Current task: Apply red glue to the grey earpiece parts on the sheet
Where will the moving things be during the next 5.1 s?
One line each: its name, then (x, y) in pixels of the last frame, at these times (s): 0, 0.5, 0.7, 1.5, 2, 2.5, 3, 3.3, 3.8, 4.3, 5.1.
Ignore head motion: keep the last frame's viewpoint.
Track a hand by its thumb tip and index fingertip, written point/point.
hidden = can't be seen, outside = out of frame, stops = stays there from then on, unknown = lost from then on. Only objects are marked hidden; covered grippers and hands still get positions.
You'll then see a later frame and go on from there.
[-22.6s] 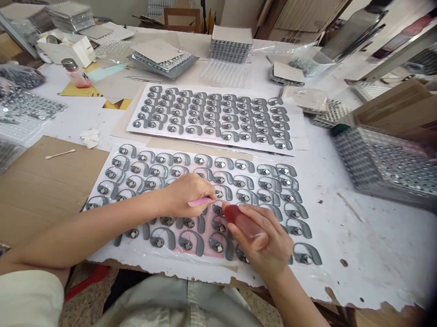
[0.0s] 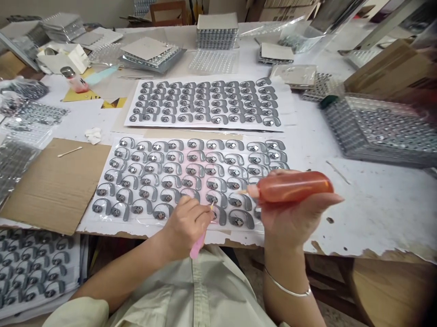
red glue squeeze bottle: (290, 187) (247, 195) (240, 195) (233, 194) (234, 195) (237, 194) (239, 194) (241, 195) (269, 213) (252, 231) (245, 229)
pink pointed pick tool: (201, 236) (202, 240) (201, 240) (200, 240) (199, 240) (200, 238) (199, 238) (199, 237) (198, 232) stops
left hand: (209, 217)/(214, 220) (210, 218)/(209, 226) (208, 219)/(208, 227) (209, 222)/(207, 227) (208, 219)/(206, 226) (206, 218)/(206, 226) (205, 218)/(207, 223) (204, 218)/(210, 221) stops
right hand: (335, 198)/(275, 182) (228, 192)/(235, 185) (223, 191)/(229, 187) (218, 188)/(223, 188) (219, 188)/(223, 189) (222, 187)/(226, 189) (224, 186)/(228, 190) (227, 187)/(231, 191) (247, 205)/(260, 194) (234, 223)/(251, 216) (229, 221)/(243, 212)

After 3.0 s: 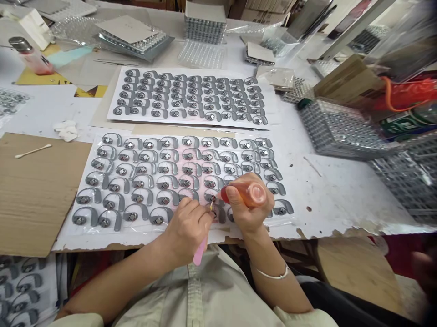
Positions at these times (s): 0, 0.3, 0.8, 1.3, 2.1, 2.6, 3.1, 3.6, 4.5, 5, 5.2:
red glue squeeze bottle: (244, 194) (246, 195) (275, 212) (256, 229) (249, 228) (248, 232) (247, 237) stops
pink pointed pick tool: (202, 241) (202, 240) (202, 235) (199, 232) (200, 233) (199, 231) (200, 229) (199, 226) (192, 208) stops
left hand: (206, 219)/(209, 224) (206, 219)/(211, 222) (207, 216)/(214, 221) (211, 217)/(215, 219) (208, 216)/(214, 220) (207, 217)/(213, 220) (208, 215)/(213, 220) (208, 214)/(213, 218) (210, 207)/(210, 212) stops
right hand: (227, 186)/(233, 190) (230, 187)/(235, 191) (253, 205)/(264, 193) (237, 222)/(255, 215) (231, 220)/(248, 212) (231, 224)/(245, 217) (231, 228)/(245, 221) (230, 228)/(245, 221) (231, 228)/(244, 220) stops

